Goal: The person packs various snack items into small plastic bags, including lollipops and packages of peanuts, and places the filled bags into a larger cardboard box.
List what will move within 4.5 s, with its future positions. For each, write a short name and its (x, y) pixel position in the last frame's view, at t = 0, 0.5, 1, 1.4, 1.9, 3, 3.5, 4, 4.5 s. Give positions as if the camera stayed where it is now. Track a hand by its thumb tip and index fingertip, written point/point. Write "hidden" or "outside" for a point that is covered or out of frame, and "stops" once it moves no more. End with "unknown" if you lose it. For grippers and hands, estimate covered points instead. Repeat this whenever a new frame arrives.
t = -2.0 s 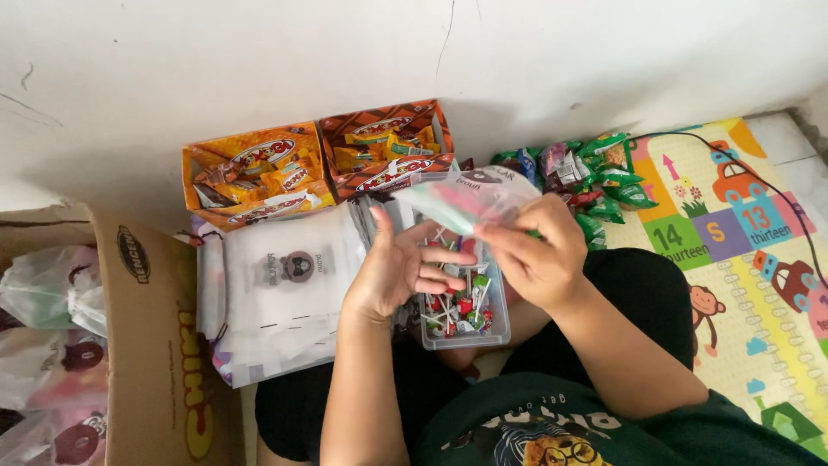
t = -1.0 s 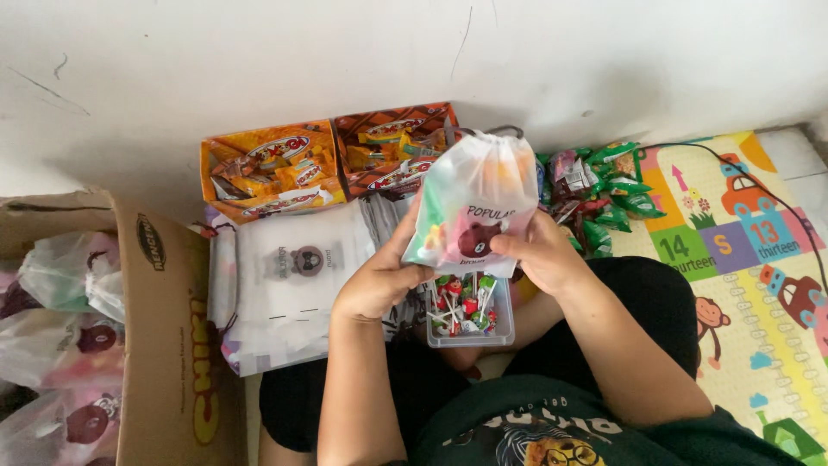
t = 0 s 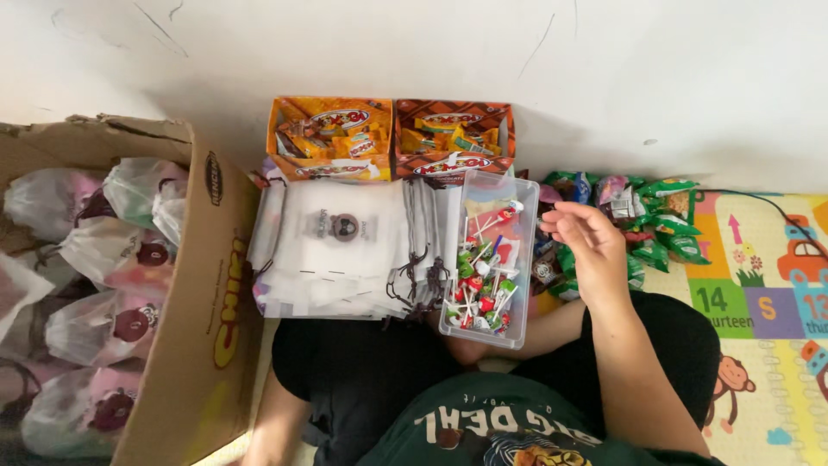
filled bear-print drawstring bag with pink snack: hidden hidden hidden (103, 253) (145, 280) (201, 262) (206, 243) (171, 218) (200, 199)
right hand: (561, 220)/(558, 205) (550, 229)/(547, 215) (536, 237)/(531, 221) (519, 236)/(513, 223) (524, 230)/(517, 223) (507, 240)/(499, 237) (506, 242)/(498, 239) stops

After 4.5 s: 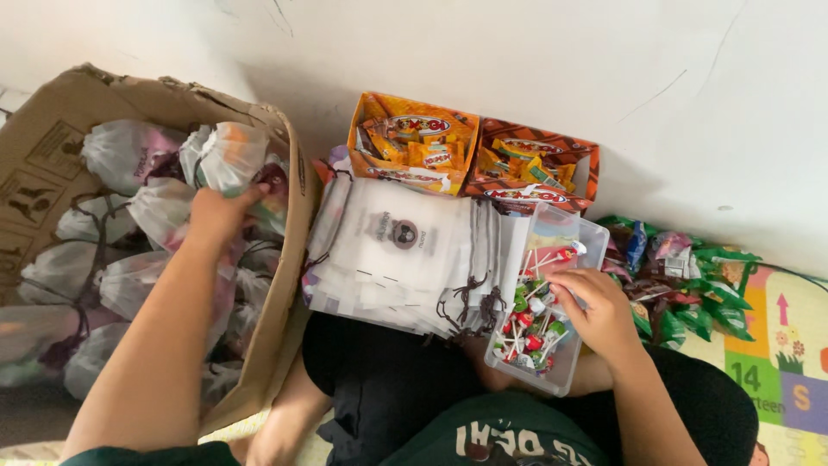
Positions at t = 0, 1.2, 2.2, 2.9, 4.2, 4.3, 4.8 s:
filled bear-print drawstring bag with pink snack: (243, 168) (289, 132) stops
green Garuda Rosta peanut packet: hidden hidden (741, 215) (596, 263) (601, 216) (599, 220) (603, 225)
left hand: (269, 185)/(238, 192) (519, 262)/(524, 212) (566, 204)/(566, 168) (628, 283)/(589, 210) (595, 255)/(601, 227) (596, 261)/(605, 232) (580, 247)/(590, 226)
right hand: (551, 283)/(544, 278) (744, 276)/(751, 267) (724, 247)/(729, 233) (618, 273)/(641, 226) (602, 223)/(653, 187) (597, 226)/(647, 191) (656, 264)/(670, 259)

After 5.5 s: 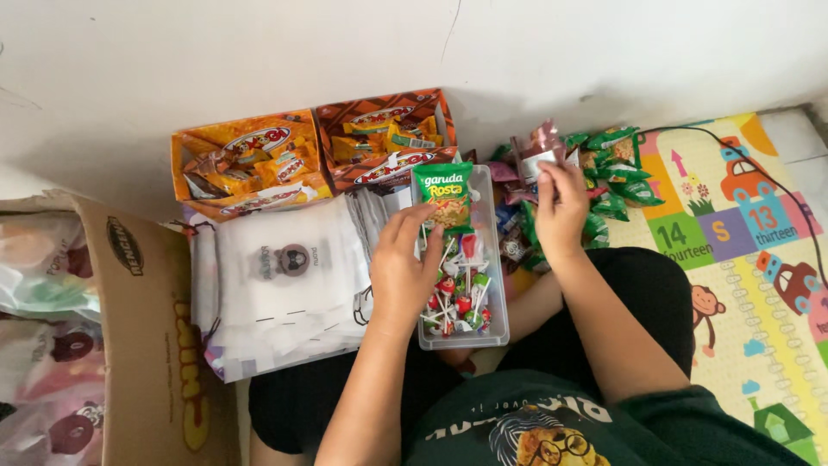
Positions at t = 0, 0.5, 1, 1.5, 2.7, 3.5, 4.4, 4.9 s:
brown Hello Panda packet: (540, 155) (451, 206) (463, 227) (493, 189) (447, 218) (458, 210) stops
orange wrapped snack bar: hidden hidden hidden hidden hidden (413, 131) (469, 221) (468, 225)
left hand: (439, 227)/(438, 206) (464, 236)/(430, 193) (473, 239)/(456, 227) (416, 218)/(395, 192) (435, 227)/(436, 217) (416, 216)/(417, 210) (467, 247)/(446, 207) (453, 230)/(438, 239)
right hand: (538, 174)/(535, 166) (465, 260)/(490, 206) (475, 229)/(478, 216) (501, 205)/(523, 167) (465, 174)/(462, 158) (423, 147)/(418, 136) (491, 210)/(487, 202) (477, 229)/(480, 201)

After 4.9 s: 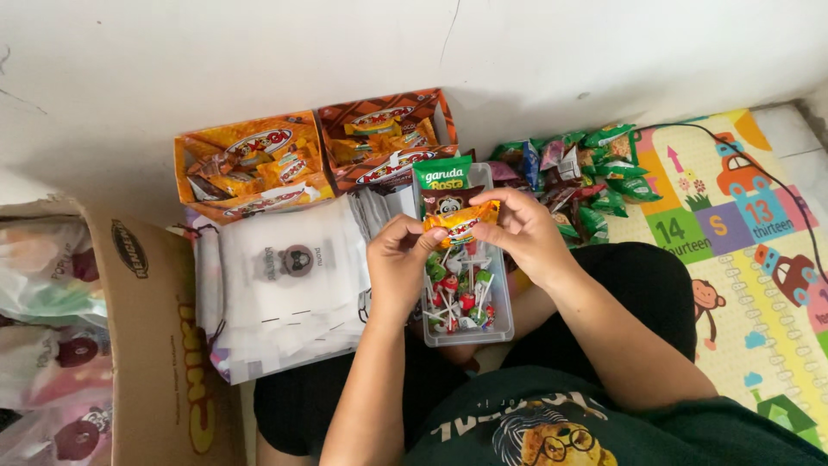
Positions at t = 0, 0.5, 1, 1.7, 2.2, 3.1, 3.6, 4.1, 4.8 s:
green Garuda Rosta peanut packet: (444, 184) (444, 184) (444, 184) (444, 184) (444, 184) (444, 184) (444, 184) (458, 168) (504, 200)
orange wrapped snack bar: (462, 224) (465, 256) (474, 231) (454, 229) (456, 230) hidden hidden (464, 251) (464, 251)
frosted bear-print drawstring bag: (290, 261) (290, 261) (290, 261) (290, 261) (287, 262) (417, 232) (418, 222) (413, 226) (410, 223)
left hand: (447, 229)/(433, 238) (435, 229)/(440, 242) (429, 224)/(432, 226) (424, 232)/(415, 217) (347, 236)/(323, 237) (476, 240)/(464, 238) (424, 235)/(437, 223) (417, 234)/(428, 208) (439, 242)/(431, 200)
right hand: (471, 228)/(473, 200) (461, 264)/(460, 233) (476, 250)/(476, 219) (470, 236)/(467, 219) (462, 233)/(463, 212) (481, 220)/(485, 200) (486, 201)/(500, 199) (457, 179)/(461, 157) (527, 195)/(527, 185)

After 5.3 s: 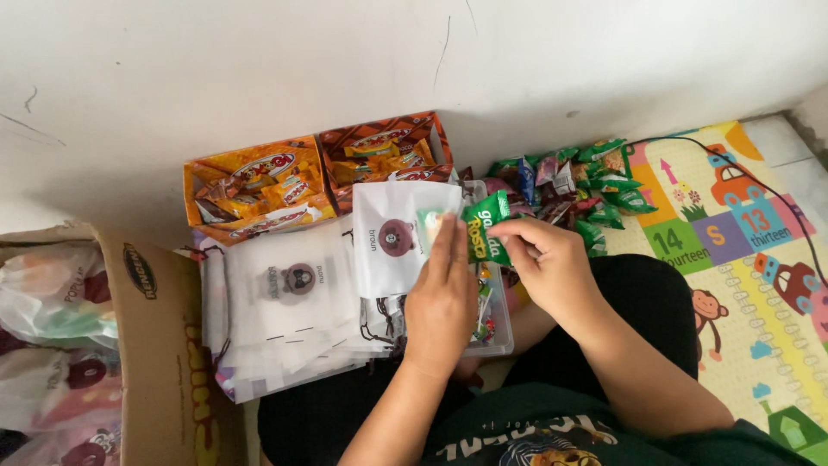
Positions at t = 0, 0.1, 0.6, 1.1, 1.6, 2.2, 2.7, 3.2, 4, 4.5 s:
green Garuda Rosta peanut packet: (466, 232) (452, 233) (427, 228) (432, 233) (424, 237) (326, 215) (337, 214) (341, 214) (370, 218) (383, 227)
brown Hello Panda packet: hidden hidden hidden hidden hidden hidden (475, 231) (469, 241) (499, 193) (461, 215)
frosted bear-print drawstring bag: (406, 238) (406, 236) (433, 250) (454, 254) (456, 259) (372, 209) (384, 211) (387, 213) (416, 221) (425, 233)
left hand: (455, 267)/(460, 223) (468, 269)/(475, 228) (512, 288)/(535, 262) (451, 266)/(447, 231) (429, 259)/(411, 234) (335, 233)/(321, 217) (348, 233)/(335, 218) (351, 232)/(337, 217) (378, 235)/(361, 218) (422, 263)/(378, 214)
right hand: (503, 231)/(486, 222) (493, 237)/(481, 229) (473, 247)/(468, 248) (479, 248)/(476, 242) (482, 250)/(476, 238) (465, 228)/(466, 206) (444, 242)/(459, 225) (454, 251)/(473, 210) (509, 221)/(508, 189) (485, 235)/(480, 205)

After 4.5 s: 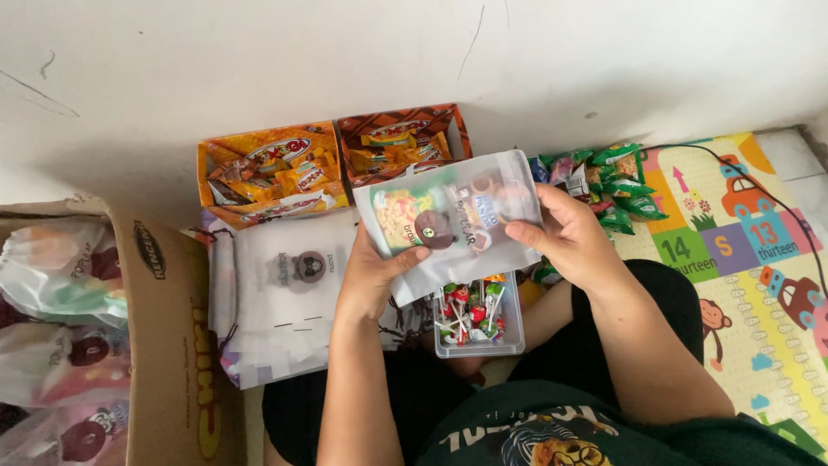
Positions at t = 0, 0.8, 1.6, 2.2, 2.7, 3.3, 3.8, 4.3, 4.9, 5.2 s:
green Garuda Rosta peanut packet: (409, 214) (416, 215) (438, 219) (440, 229) (324, 213) (330, 252) (376, 233) (421, 228) (444, 243) (409, 226)
brown Hello Panda packet: (484, 207) (472, 227) (474, 241) (462, 258) (358, 236) (388, 252) (409, 264) (436, 264) (453, 278) (424, 260)
orange wrapped snack bar: (474, 267) (474, 267) (474, 267) (474, 267) (474, 267) (602, 236) (531, 256) (501, 255) (484, 270) hidden
frosted bear-print drawstring bag: (448, 223) (447, 232) (470, 233) (468, 251) (378, 202) (400, 268) (432, 243) (458, 249) (483, 269) (450, 238)
left hand: (439, 254)/(395, 203) (435, 254)/(410, 213) (467, 291)/(447, 225) (452, 275)/(438, 228) (351, 239)/(349, 210) (355, 280)/(367, 237) (399, 280)/(406, 274) (429, 283)/(424, 232) (456, 314)/(454, 246) (436, 290)/(424, 237)
right hand: (506, 229)/(503, 199) (491, 254)/(485, 232) (504, 248)/(514, 235) (504, 265)/(502, 251) (492, 256)/(490, 229) (578, 256)/(639, 205) (546, 263)/(553, 248) (516, 266)/(529, 249) (515, 268)/(516, 251) (539, 246)/(526, 237)

